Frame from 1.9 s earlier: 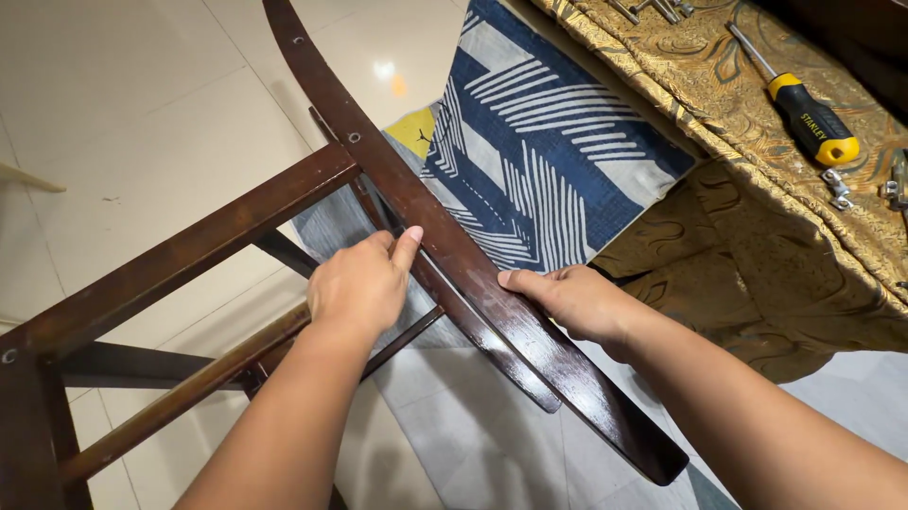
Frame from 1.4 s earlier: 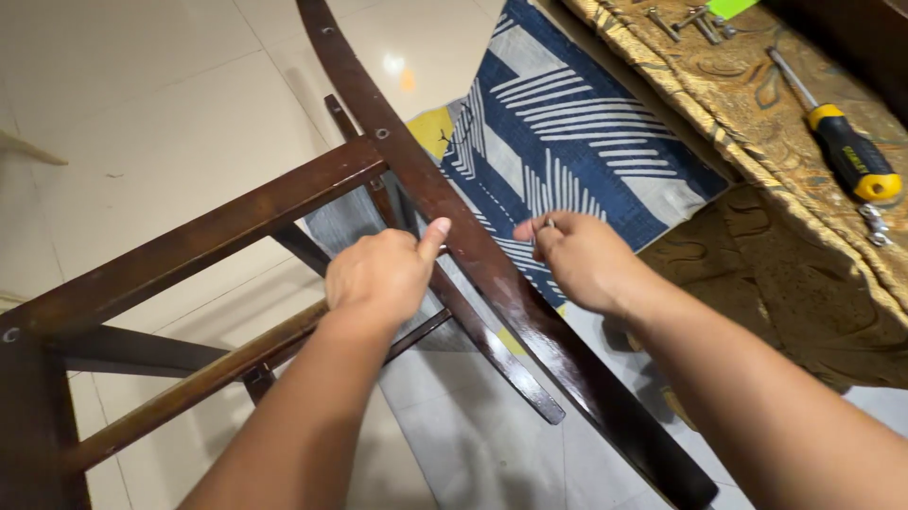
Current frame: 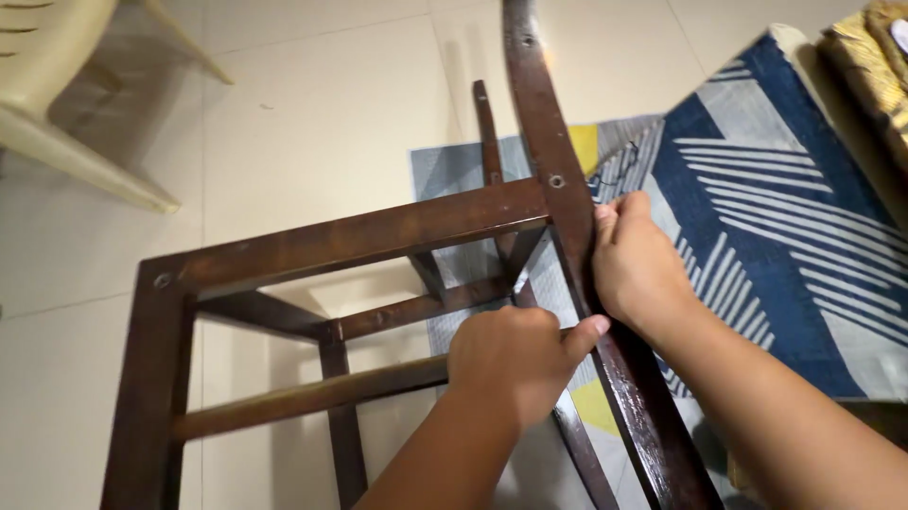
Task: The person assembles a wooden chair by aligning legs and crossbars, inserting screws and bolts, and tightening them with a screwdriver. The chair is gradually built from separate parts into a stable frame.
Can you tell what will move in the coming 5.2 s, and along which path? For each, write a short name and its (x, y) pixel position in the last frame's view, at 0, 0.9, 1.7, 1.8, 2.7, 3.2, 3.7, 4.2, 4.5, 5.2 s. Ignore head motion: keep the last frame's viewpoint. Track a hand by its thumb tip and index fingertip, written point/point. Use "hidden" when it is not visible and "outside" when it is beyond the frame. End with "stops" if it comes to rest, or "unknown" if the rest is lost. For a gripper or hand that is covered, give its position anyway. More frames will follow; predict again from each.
dark wooden chair frame: (426, 283) (441, 304) stops
left hand: (603, 331)/(539, 367) (518, 204)/(492, 235) (533, 191)/(515, 215) (532, 194)/(514, 213) (534, 186)/(510, 183) (521, 188)/(518, 179) (523, 189)/(513, 177) (518, 178)/(514, 182) (514, 174)/(514, 179) (487, 167)/(485, 180)
right hand: (602, 204)/(614, 211) (600, 226)/(614, 239) (600, 225)/(620, 239) (598, 200)/(623, 210) (544, 167)/(552, 184) (537, 182)/(537, 177) (537, 183)/(536, 182) (565, 165)/(550, 172) (558, 198)/(576, 213) (558, 192)/(548, 229)

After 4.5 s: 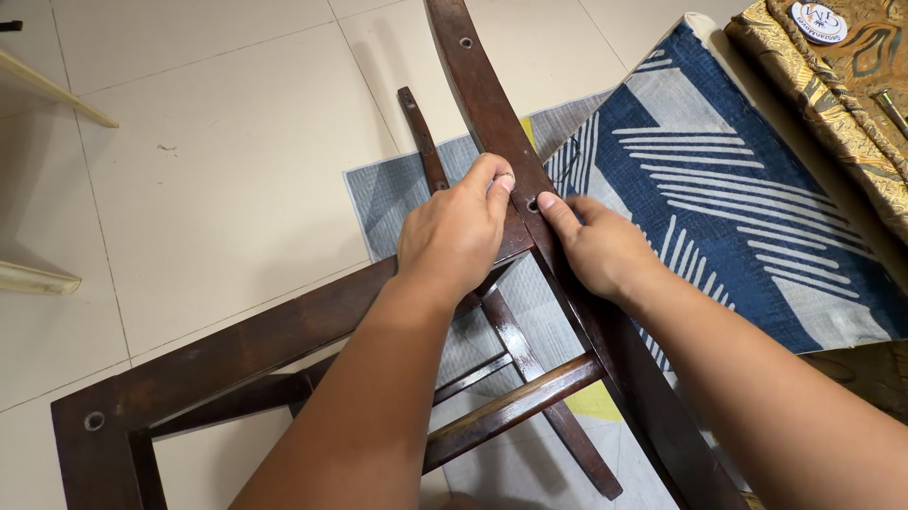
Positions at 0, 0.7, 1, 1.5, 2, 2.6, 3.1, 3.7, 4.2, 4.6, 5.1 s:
dark wooden chair frame: (430, 322) (431, 320) (429, 321) (430, 317) (437, 317) (428, 323) (431, 313) (462, 297) (459, 279) (443, 299) (440, 301)
long brass bolt: hidden hidden hidden hidden hidden (579, 198) hidden hidden outside outside hidden
small silver barrel nut: hidden hidden hidden hidden hidden (550, 196) hidden hidden hidden outside hidden
left hand: (505, 178)/(500, 182) (474, 171)/(469, 185) (483, 180)/(477, 191) (481, 155)/(480, 186) (499, 177)/(503, 170) (535, 187)/(534, 183) (554, 199)/(483, 145) (555, 202)/(485, 150) (535, 200)/(469, 151) (495, 192)/(473, 148) (511, 174)/(491, 122)
right hand: (543, 198)/(557, 211) (545, 193)/(533, 230) (541, 187)/(524, 222) (543, 186)/(524, 223) (551, 194)/(533, 225) (541, 210)/(546, 188) (683, 186)/(675, 191) outside outside (844, 213)/(861, 160) (540, 171)/(554, 152)

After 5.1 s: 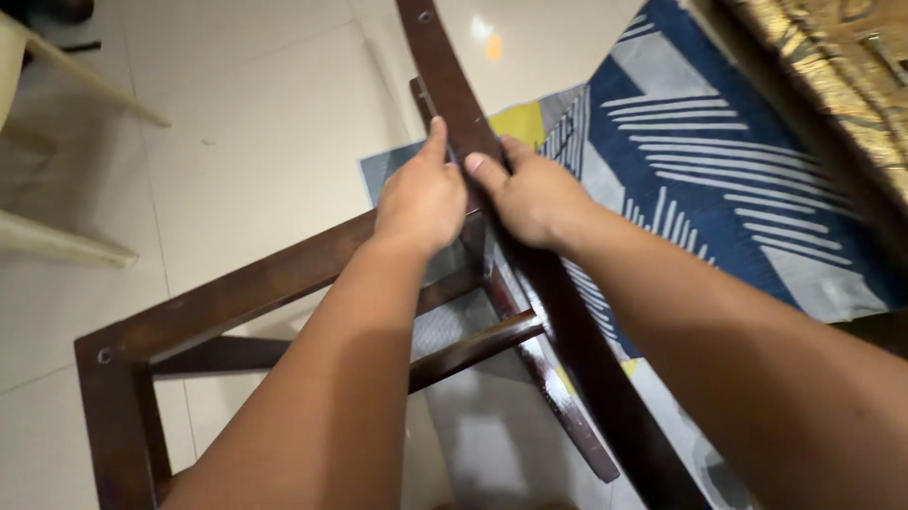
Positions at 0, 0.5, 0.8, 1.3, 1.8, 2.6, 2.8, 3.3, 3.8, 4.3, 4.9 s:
dark wooden chair frame: (390, 290) (390, 289) (379, 291) (361, 307) (353, 307) (353, 332) (355, 323) (310, 285) (285, 284) (281, 343) outside
left hand: (450, 166)/(434, 119) (209, 219)/(198, 196) (113, 329)/(148, 339) (99, 331)/(174, 345) (131, 316)/(201, 338) (168, 391)/(193, 403) (172, 393)/(187, 399) (32, 349)/(71, 364) outside/(4, 386) outside outside
right hand: (474, 162)/(500, 144) (497, 168)/(494, 188) (505, 177)/(499, 189) (485, 179)/(503, 208) (472, 189)/(483, 224) (482, 211)/(493, 251) (490, 208)/(499, 246) (518, 135)/(523, 173) (539, 105)/(545, 140) (701, 76)/(671, 109) unknown

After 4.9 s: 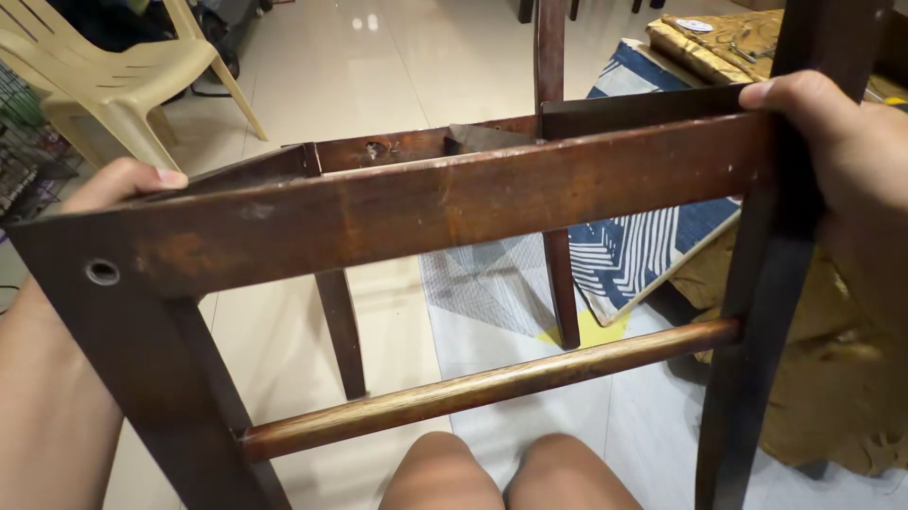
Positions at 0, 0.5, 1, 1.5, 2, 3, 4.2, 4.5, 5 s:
dark wooden chair frame: (461, 191) (458, 205) (451, 212) (465, 226) (474, 233) (484, 227) (494, 227) (420, 239) (420, 239)
left hand: (118, 196)/(159, 203) (149, 205)/(208, 211) (178, 208)/(219, 203) (218, 232)/(249, 183) (239, 243)/(260, 183) (253, 233)/(259, 185) (273, 212)/(263, 178) (322, 179)/(288, 100) (853, 313)/(842, 305)
right hand: (763, 94)/(754, 128) (729, 165)/(728, 179) (672, 190)/(669, 184) (663, 208)/(643, 194) (661, 223)/(641, 196) (672, 224)/(672, 188) (600, 244)/(589, 224) (574, 253)/(570, 228) (799, 283)/(789, 270)

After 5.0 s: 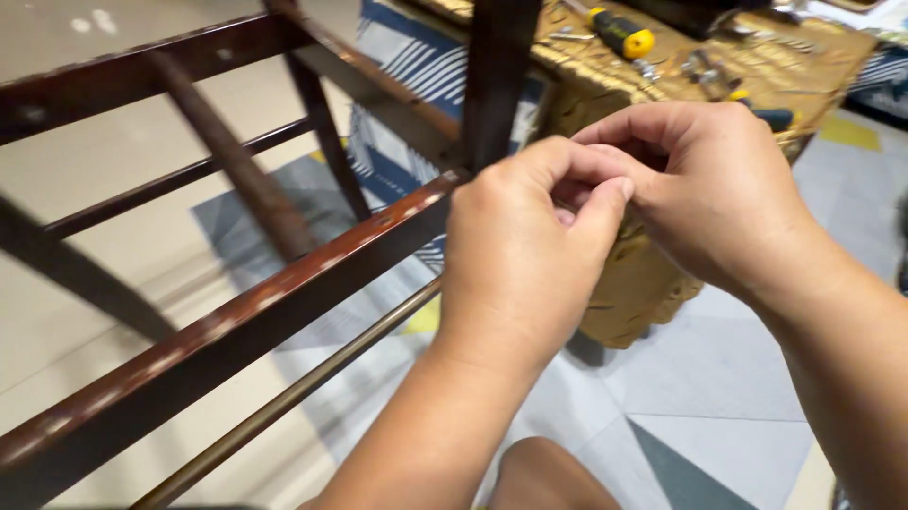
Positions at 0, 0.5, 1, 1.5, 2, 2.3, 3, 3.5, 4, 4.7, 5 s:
long brass bolt: hidden (728, 79) (717, 78) (650, 113) (558, 159) (514, 192) (479, 206) (491, 193) (488, 201) (496, 195) (506, 188)
small silver barrel nut: (650, 74) (650, 74) (657, 70) (652, 125) (517, 227) (465, 214) (447, 226) (469, 228) (469, 218) (454, 192) (450, 184)
left hand: (624, 172)/(617, 166) (695, 127)/(694, 109) (668, 72)/(638, 69) (658, 129)/(647, 110) (509, 223)/(524, 198) (440, 221)/(465, 204) (430, 232)/(436, 237) (459, 244)/(464, 212) (456, 229)/(456, 198) (410, 159)/(420, 146) (407, 136)/(403, 127)
right hand: (589, 157)/(581, 148) (776, 116)/(746, 94) (724, 98)/(745, 101) (752, 67)/(753, 68) (601, 173)/(598, 179) (542, 215)/(545, 222) (517, 226)/(516, 237) (528, 224)/(528, 219) (531, 231)/(525, 218) (534, 222)/(528, 210) (543, 214)/(541, 203)

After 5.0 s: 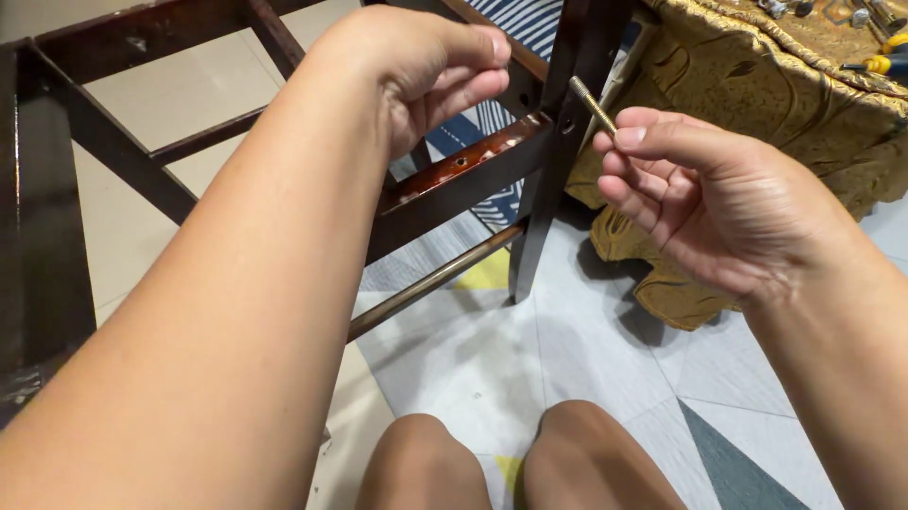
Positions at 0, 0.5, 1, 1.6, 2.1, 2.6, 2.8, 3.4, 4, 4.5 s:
long brass bolt: (593, 108) (601, 119) (596, 132) (587, 143) (587, 141) (583, 142) (582, 141) (582, 138) (583, 137) (576, 131)
left hand: (497, 50)/(491, 44) (505, 98)/(510, 111) (511, 91)/(513, 100) (515, 90)/(517, 96) (510, 98)/(512, 106) (519, 104)/(511, 96) (521, 101)/(512, 92) (526, 42)/(523, 81) (532, 57)/(528, 79) (533, 56)/(529, 73)
right hand: (633, 131)/(629, 124) (641, 142)/(635, 133) (630, 149)/(627, 146) (619, 160)/(615, 155) (621, 147)/(615, 151) (605, 155)/(607, 145) (601, 156)/(603, 147) (612, 141)/(609, 144) (610, 138)/(607, 142) (602, 129)/(595, 140)

